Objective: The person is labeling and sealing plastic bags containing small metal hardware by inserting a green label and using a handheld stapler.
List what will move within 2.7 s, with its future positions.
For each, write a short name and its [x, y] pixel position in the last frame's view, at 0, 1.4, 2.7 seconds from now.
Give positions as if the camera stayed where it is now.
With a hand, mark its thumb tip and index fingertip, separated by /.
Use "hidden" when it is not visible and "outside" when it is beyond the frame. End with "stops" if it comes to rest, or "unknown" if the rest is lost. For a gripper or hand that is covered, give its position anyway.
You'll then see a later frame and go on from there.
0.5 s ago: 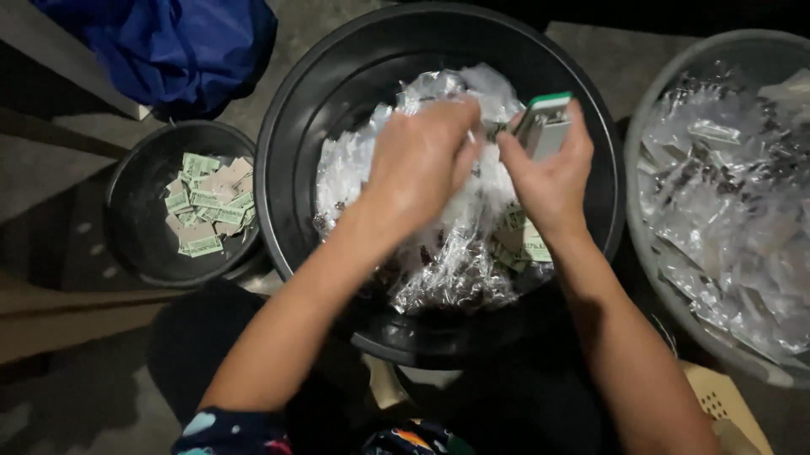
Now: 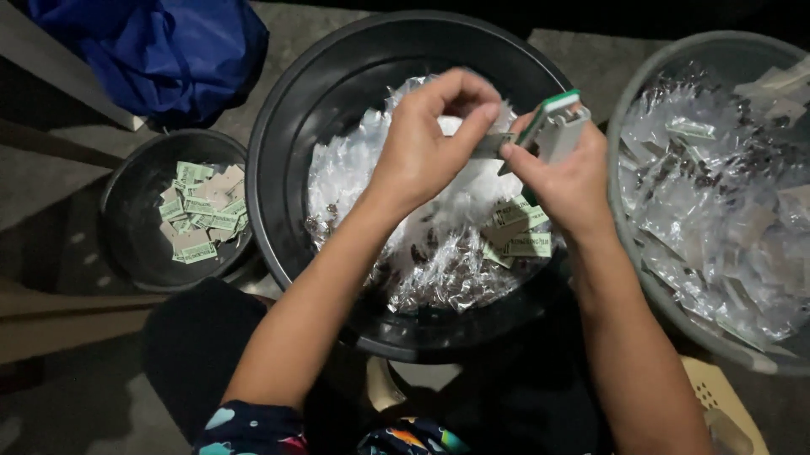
clear plastic bag with folded green label: [485, 162] [488, 180] [487, 153]
left hand: [492, 108]/[497, 108] [482, 180]/[483, 184] [373, 109]/[376, 112]
right hand: [503, 145]/[523, 129] [551, 98]/[548, 116] [519, 137]/[552, 124]

